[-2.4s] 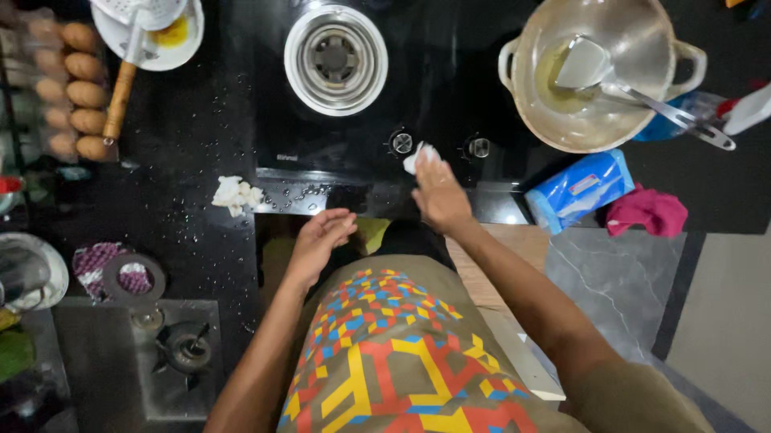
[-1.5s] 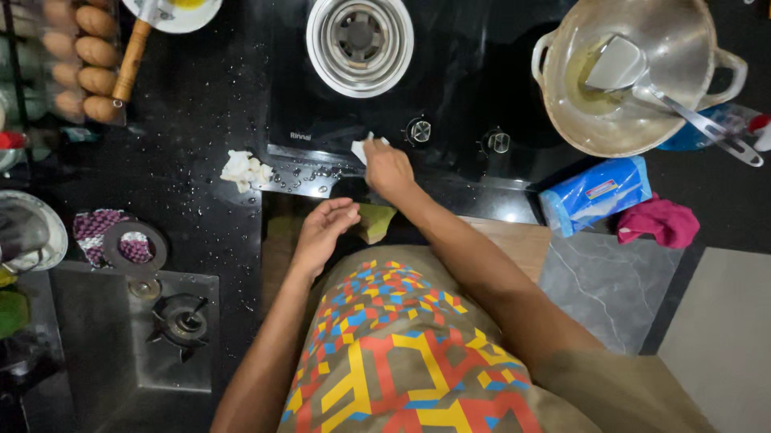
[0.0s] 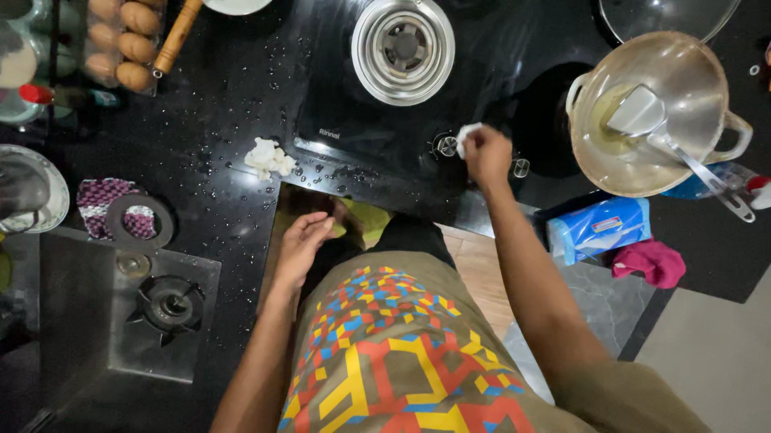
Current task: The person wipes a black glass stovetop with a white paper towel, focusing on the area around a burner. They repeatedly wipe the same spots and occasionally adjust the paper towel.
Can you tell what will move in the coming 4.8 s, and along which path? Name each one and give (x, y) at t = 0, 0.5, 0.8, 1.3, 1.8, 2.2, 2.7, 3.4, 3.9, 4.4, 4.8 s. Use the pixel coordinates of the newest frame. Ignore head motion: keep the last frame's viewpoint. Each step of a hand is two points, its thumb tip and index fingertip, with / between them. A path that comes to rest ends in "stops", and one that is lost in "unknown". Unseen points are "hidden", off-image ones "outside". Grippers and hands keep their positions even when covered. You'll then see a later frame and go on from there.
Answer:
small white paper towel: (466, 137) (449, 99) (443, 90) (455, 58) (442, 9) outside outside outside outside (314, 7) outside
left hand: (327, 225)/(326, 216) (330, 216)/(330, 208) (332, 213)/(331, 206) (330, 201)/(330, 194) (333, 193)/(332, 187) (333, 184)/(331, 178) (337, 174)/(336, 164) (335, 180)/(332, 169) (331, 182)/(329, 172) (322, 198)/(319, 188) (313, 213)/(308, 203)
right hand: (466, 141)/(469, 138) (455, 95)/(456, 91) (442, 99)/(446, 88) (455, 60)/(457, 58) (449, 16)/(450, 17) outside outside outside outside (348, 22)/(336, 3) (338, 2)/outside

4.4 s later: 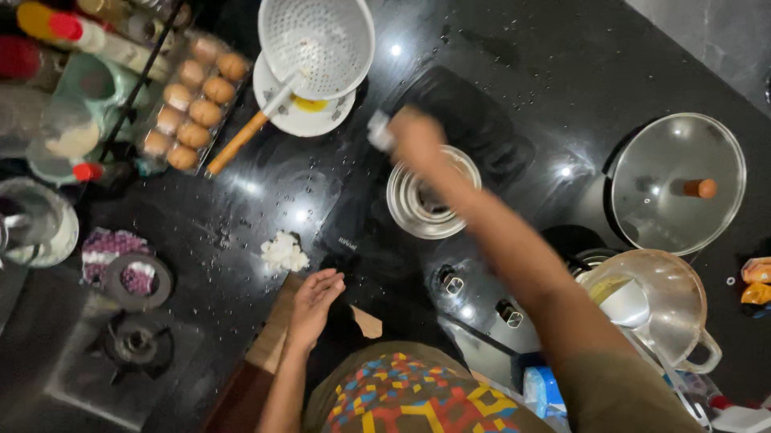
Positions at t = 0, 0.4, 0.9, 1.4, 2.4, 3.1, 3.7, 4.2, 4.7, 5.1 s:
small white paper towel: (381, 130) (386, 117) (347, 149) (351, 255) (323, 227) (352, 295) (346, 321) (445, 301) (423, 277) (342, 229)
crumpled white paper towel wad: (284, 253) (284, 253) (284, 253) (284, 253) (284, 253) (284, 253) (284, 253) (284, 253) (303, 212) (297, 211)
left hand: (338, 284)/(335, 271) (324, 294)/(320, 281) (311, 306)/(306, 294) (302, 314)/(299, 302) (290, 330)/(289, 317) (317, 320)/(315, 300) (343, 333)/(341, 314) (336, 284)/(326, 258) (308, 232)/(308, 209) (298, 227)/(301, 206)
right hand: (404, 149)/(400, 133) (400, 131)/(398, 123) (360, 150)/(352, 147) (363, 253)/(355, 251) (336, 232)/(337, 232) (360, 295)/(354, 290) (360, 326)/(350, 318) (443, 304)/(450, 306) (423, 278)/(427, 283) (340, 236)/(344, 240)

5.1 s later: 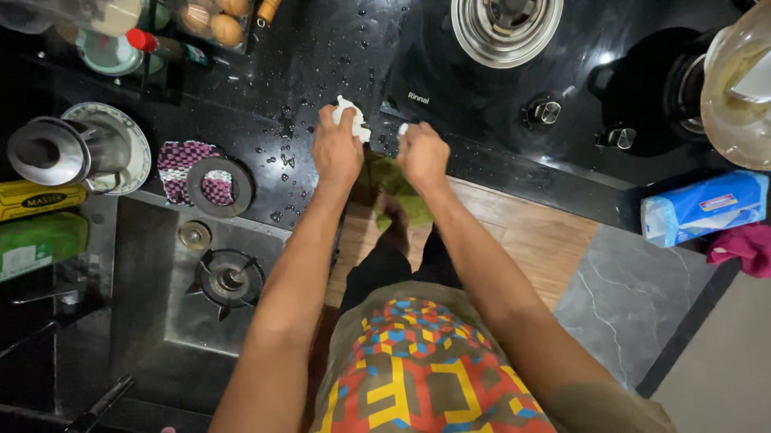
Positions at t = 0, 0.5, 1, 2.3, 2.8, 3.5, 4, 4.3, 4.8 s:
small white paper towel: (404, 130) (474, 170) (422, 149) (347, 123) (370, 32) (324, 51) (306, 42) (339, 43) (332, 14)
crumpled white paper towel wad: (349, 120) (351, 119) (349, 111) (329, 142) (340, 135) (331, 154) (337, 152) (333, 151) (324, 164)
left hand: (356, 138)/(353, 112) (356, 141)/(344, 112) (342, 138)/(337, 114) (313, 167)/(298, 148) (314, 167)/(298, 146) (303, 174)/(281, 160) (310, 171)/(286, 160) (307, 175)/(282, 165) (295, 189)/(271, 182)
right hand: (403, 138)/(409, 141) (473, 172)/(478, 175) (425, 157)/(432, 154) (352, 130)/(354, 130) (376, 51)/(377, 44) (335, 63)/(330, 58) (317, 46)/(320, 50) (343, 42)/(350, 49) (341, 36)/(340, 42)

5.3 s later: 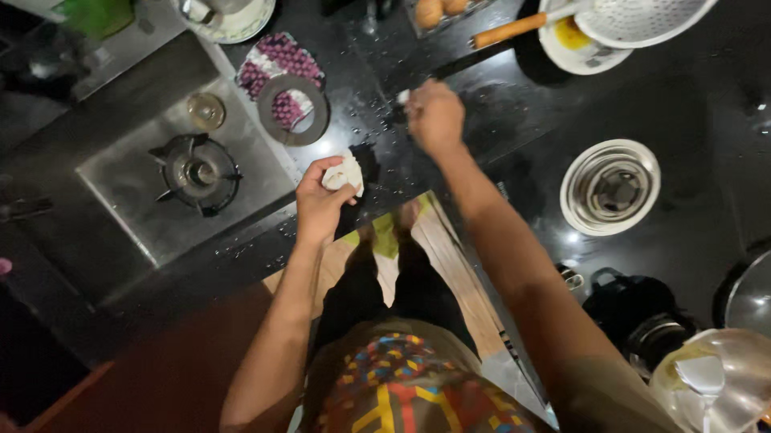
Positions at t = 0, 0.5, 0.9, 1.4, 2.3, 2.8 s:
small white paper towel: (405, 97) (455, 120) (450, 157) (437, 118) (459, 148) (395, 189)
crumpled white paper towel wad: (343, 176) (311, 171) (371, 172) (368, 190) (372, 187) (379, 179)
left hand: (353, 185)/(342, 161) (321, 184)/(310, 158) (380, 187)/(376, 162) (375, 204)/(373, 180) (378, 199)/(376, 177) (374, 188)/(380, 166)
right hand: (412, 102)/(416, 103) (462, 125)/(465, 119) (447, 159)/(452, 155) (441, 122)/(445, 117) (457, 162)/(460, 155) (391, 186)/(395, 179)

